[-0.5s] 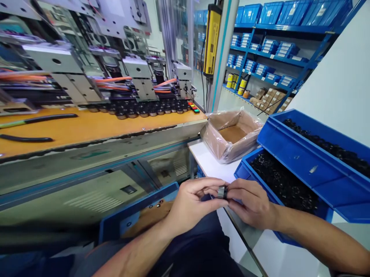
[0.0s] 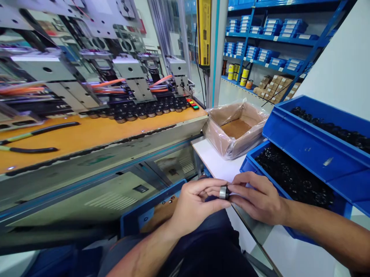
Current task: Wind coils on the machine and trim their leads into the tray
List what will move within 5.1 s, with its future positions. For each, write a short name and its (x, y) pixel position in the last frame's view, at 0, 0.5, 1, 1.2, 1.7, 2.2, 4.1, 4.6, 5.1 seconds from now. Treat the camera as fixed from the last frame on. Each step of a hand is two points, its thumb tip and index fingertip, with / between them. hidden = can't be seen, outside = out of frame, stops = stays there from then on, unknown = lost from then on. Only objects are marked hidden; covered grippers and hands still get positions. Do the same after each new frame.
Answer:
silver stator core: (223, 192) (224, 193) (223, 194) (223, 194) (223, 195) (225, 194) (197, 178) (191, 180) (210, 178)
black plastic end cap: (228, 192) (228, 193) (228, 194) (228, 194) (227, 196) (229, 197) (199, 178) (193, 180) hidden
left hand: (230, 207)/(228, 184) (232, 207)/(230, 185) (230, 207)/(229, 184) (230, 208)/(229, 185) (231, 211)/(230, 186) (233, 207)/(230, 185) (205, 188)/(205, 174) (199, 189)/(200, 175) (218, 191)/(216, 173)

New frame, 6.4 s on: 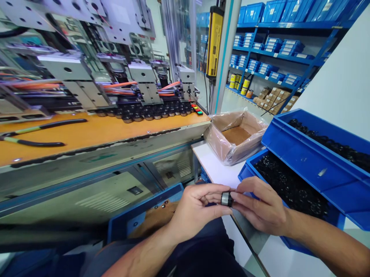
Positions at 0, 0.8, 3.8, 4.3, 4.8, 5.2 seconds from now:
green and black wire cutters: (30, 134) (30, 134) (34, 144) outside outside outside
left hand: (234, 215)/(233, 190) (234, 205)/(231, 186) unknown
right hand: (237, 205)/(230, 197) (236, 201)/(231, 193) (32, 141)/(7, 124) unknown

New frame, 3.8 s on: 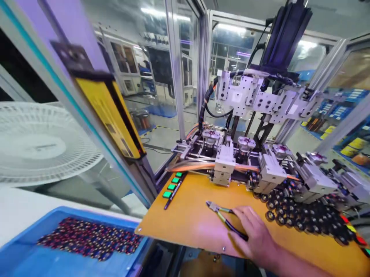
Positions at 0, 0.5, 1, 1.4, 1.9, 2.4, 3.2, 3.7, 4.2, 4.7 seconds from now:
green and black wire cutters: (225, 217) (242, 212) hidden (276, 96) (228, 103) (218, 108) (223, 102) (267, 109) (272, 113) (272, 111)
right hand: (235, 231)/(232, 212) (231, 264)/(227, 217) (265, 193)/(236, 257) (296, 138)/(258, 141) (228, 108)/(228, 119) (214, 117)/(222, 120) (221, 101)/(222, 111) (261, 121)/(268, 127) (258, 128)/(266, 131) (261, 120)/(266, 124)

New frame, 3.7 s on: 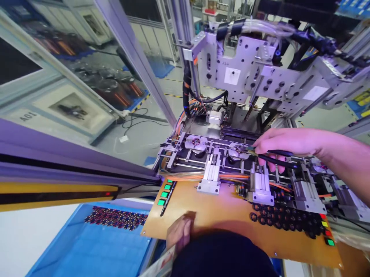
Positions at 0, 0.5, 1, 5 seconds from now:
left hand: (188, 222)/(192, 223) (193, 220)/(189, 215) (193, 219)/(190, 216) (201, 221)/(198, 216)

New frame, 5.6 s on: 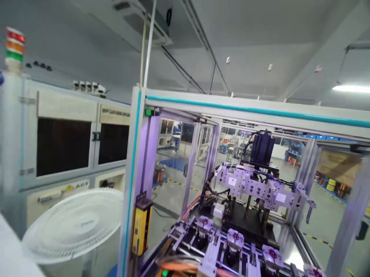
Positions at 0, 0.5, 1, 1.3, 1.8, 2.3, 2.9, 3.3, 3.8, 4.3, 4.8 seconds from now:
copper-wound stator: (204, 222) (204, 222) (204, 222) (204, 222) (206, 221) (211, 226) outside outside outside stops
copper-wound stator: (235, 235) (235, 235) (235, 235) (235, 235) (236, 232) (233, 242) outside outside outside stops

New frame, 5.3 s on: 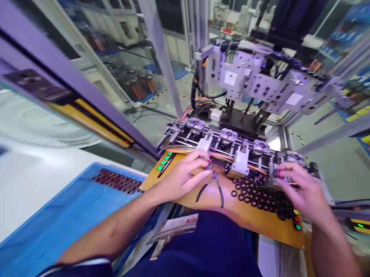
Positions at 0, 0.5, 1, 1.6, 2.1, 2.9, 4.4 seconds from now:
copper-wound stator: (209, 164) (175, 186) (173, 187) (173, 187) (173, 187) hidden hidden
copper-wound stator: (279, 172) (184, 186) stops
unwound stator with black caps: hidden hidden (231, 196) (210, 209) (184, 202) (190, 116) (187, 120)
left hand: (209, 172)/(211, 173) (172, 193)/(169, 191) (162, 204)/(162, 198) (205, 212)/(213, 198) (193, 205)/(198, 194) (190, 196)/(183, 169) (193, 192)/(190, 172)
right hand: (274, 180)/(273, 178) (194, 194)/(191, 190) (231, 199)/(229, 196) (219, 210)/(215, 210) (198, 206)/(193, 204) (199, 124)/(198, 126) (236, 160)/(227, 147)

